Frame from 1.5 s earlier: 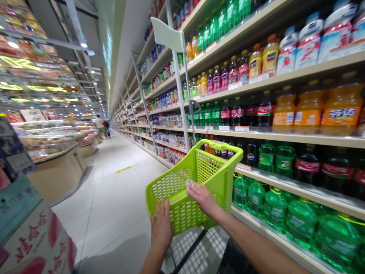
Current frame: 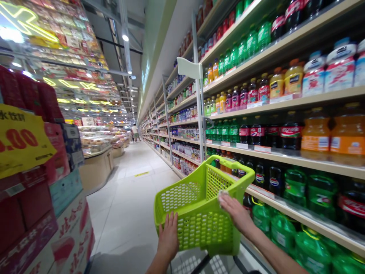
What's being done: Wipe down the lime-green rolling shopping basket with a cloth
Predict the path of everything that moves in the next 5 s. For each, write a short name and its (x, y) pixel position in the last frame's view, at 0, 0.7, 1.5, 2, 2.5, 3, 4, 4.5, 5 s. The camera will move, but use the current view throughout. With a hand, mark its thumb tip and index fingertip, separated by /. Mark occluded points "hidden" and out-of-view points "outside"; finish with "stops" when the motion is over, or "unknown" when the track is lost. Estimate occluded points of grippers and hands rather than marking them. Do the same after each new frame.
lime-green rolling shopping basket: (202, 209) (195, 205) (197, 208) (197, 207) (197, 205) (198, 203) (197, 207) stops
small white cloth: (223, 197) (197, 195) (172, 247) (172, 238) (189, 225) (198, 210) (218, 197) (229, 195) (239, 189)
left hand: (169, 241)/(175, 214) (156, 244)/(161, 220) (144, 243)/(156, 222) (152, 238)/(161, 219) (166, 232)/(173, 213) (179, 226)/(186, 209) (193, 221)/(200, 205) stops
right hand: (232, 207)/(219, 200) (202, 209)/(193, 196) (170, 257)/(164, 249) (174, 247)/(166, 240) (192, 238)/(184, 229) (202, 224)/(194, 214) (223, 210)/(214, 201) (234, 205)/(225, 195) (244, 199)/(235, 189)

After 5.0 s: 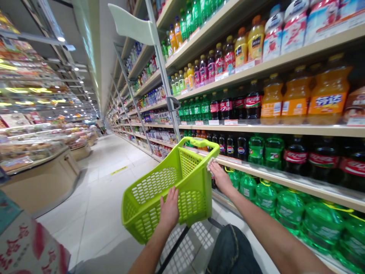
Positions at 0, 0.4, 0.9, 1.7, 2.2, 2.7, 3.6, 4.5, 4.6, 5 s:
small white cloth: (212, 165) (201, 167) (178, 184) (151, 214) (129, 226) (137, 207) (173, 185) (177, 182) (188, 172) (185, 174)
left hand: (170, 208)/(177, 190) (168, 210)/(176, 191) (151, 220)/(159, 200) (123, 239)/(132, 217) (113, 246)/(121, 218) (122, 237)/(132, 216) (129, 235)/(136, 215) (140, 231)/(146, 208) (138, 232)/(143, 209) (139, 238)/(141, 215)
right hand: (216, 173)/(208, 166) (206, 179)/(197, 170) (185, 196)/(175, 189) (155, 225)/(146, 220) (132, 242)/(124, 237) (140, 223)/(131, 218) (177, 190)/(169, 187) (182, 189)/(173, 185) (191, 182)/(182, 177) (191, 182)/(180, 174)

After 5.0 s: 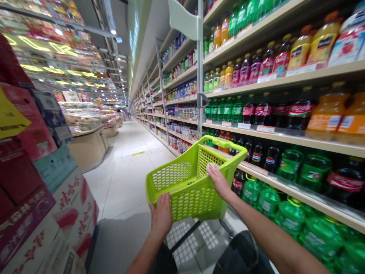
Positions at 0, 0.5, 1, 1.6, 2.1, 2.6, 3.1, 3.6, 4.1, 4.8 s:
lime-green rolling shopping basket: (194, 183) (185, 179) (180, 181) (184, 175) (185, 172) stops
small white cloth: (210, 168) (192, 172) (191, 175) (203, 191) (199, 192) (199, 202) (182, 214) (197, 211) (199, 200) (208, 206)
left hand: (166, 212)/(168, 193) (174, 213)/(171, 192) (161, 212)/(165, 194) (175, 210)/(182, 195) (179, 208)/(187, 192) (171, 204)/(178, 192) (168, 202)/(177, 188) (170, 204)/(178, 191) (174, 201)/(181, 195) (174, 202)/(182, 194)
right hand: (216, 177)/(206, 167) (197, 181)/(186, 173) (197, 182)/(185, 175) (205, 206)/(198, 195) (203, 206)/(195, 197) (201, 210)/(193, 203) (179, 222)/(171, 217) (198, 218)/(190, 211) (203, 214)/(195, 205) (212, 214)/(202, 204)

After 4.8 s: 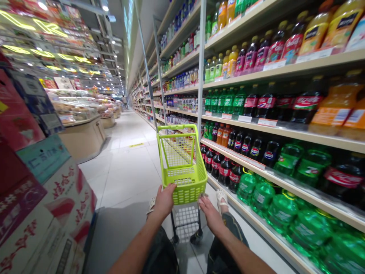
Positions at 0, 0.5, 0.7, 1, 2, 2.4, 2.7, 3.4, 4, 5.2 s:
small white cloth: (202, 199) (178, 186) (202, 180) (173, 189) (192, 185) (188, 188) (200, 183) (192, 188) (203, 183) (188, 190)
left hand: (169, 194)/(177, 187) (160, 200)/(168, 187) (160, 202)/(168, 186) (161, 204)/(167, 186) (171, 209)/(179, 192) (171, 209)/(180, 193) (171, 210)/(179, 193) (169, 212)/(176, 195) (170, 212)/(174, 195) (166, 212)/(172, 195)
right hand: (206, 206)/(196, 198) (182, 198)/(173, 190) (199, 190)/(193, 181) (177, 201)/(168, 193) (198, 197)/(188, 188) (196, 202)/(183, 191) (204, 196)/(193, 186) (200, 201)/(188, 191) (207, 196)/(197, 186) (195, 203)/(185, 192)

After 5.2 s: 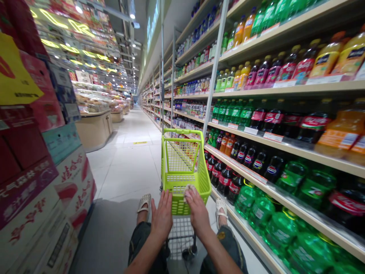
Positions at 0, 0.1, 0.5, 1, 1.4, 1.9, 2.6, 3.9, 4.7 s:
lime-green rolling shopping basket: (185, 172) (184, 172) (185, 172) (185, 172) (184, 172) (184, 172) (185, 172) (174, 171) (168, 177)
small white cloth: (189, 192) (205, 186) (199, 188) (205, 186) (206, 186) (204, 186) (189, 191) (214, 190) (202, 179)
left hand: (166, 210)/(172, 194) (165, 210)/(171, 194) (164, 210)/(172, 194) (165, 207)/(172, 192) (164, 208)/(171, 193) (165, 208)/(171, 193) (163, 203)/(171, 192) (171, 188)/(180, 176) (152, 184)/(160, 170)
right hand: (195, 206)/(186, 193) (204, 200)/(198, 187) (199, 201)/(192, 188) (203, 199)/(197, 186) (205, 198)/(199, 185) (203, 199)/(197, 186) (191, 205)/(183, 192) (215, 202)/(209, 188) (203, 190)/(197, 177)

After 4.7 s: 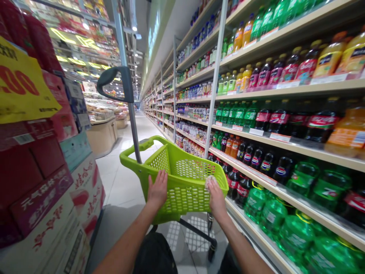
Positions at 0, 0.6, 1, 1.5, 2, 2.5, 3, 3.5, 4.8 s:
lime-green rolling shopping basket: (177, 181) (175, 184) (175, 184) (183, 185) (184, 185) (188, 185) (190, 182) (188, 175) (185, 169)
small white cloth: (210, 182) (192, 178) (193, 179) (153, 166) (159, 167) (192, 177) (191, 175) (192, 173) (217, 173)
left hand: (162, 189)/(169, 174) (152, 192)/(160, 175) (134, 179)/(135, 163) (141, 182)/(146, 166) (140, 184)/(149, 167) (160, 183)/(165, 171) (163, 181)/(166, 169) (162, 177)/(165, 167) (167, 180)/(170, 167)
right hand: (213, 193)/(206, 180) (195, 187)/(188, 175) (199, 189)/(190, 178) (157, 179)/(151, 166) (162, 178)/(156, 167) (195, 186)/(188, 178) (193, 186)/(186, 178) (195, 182)/(187, 174) (216, 183)/(210, 171)

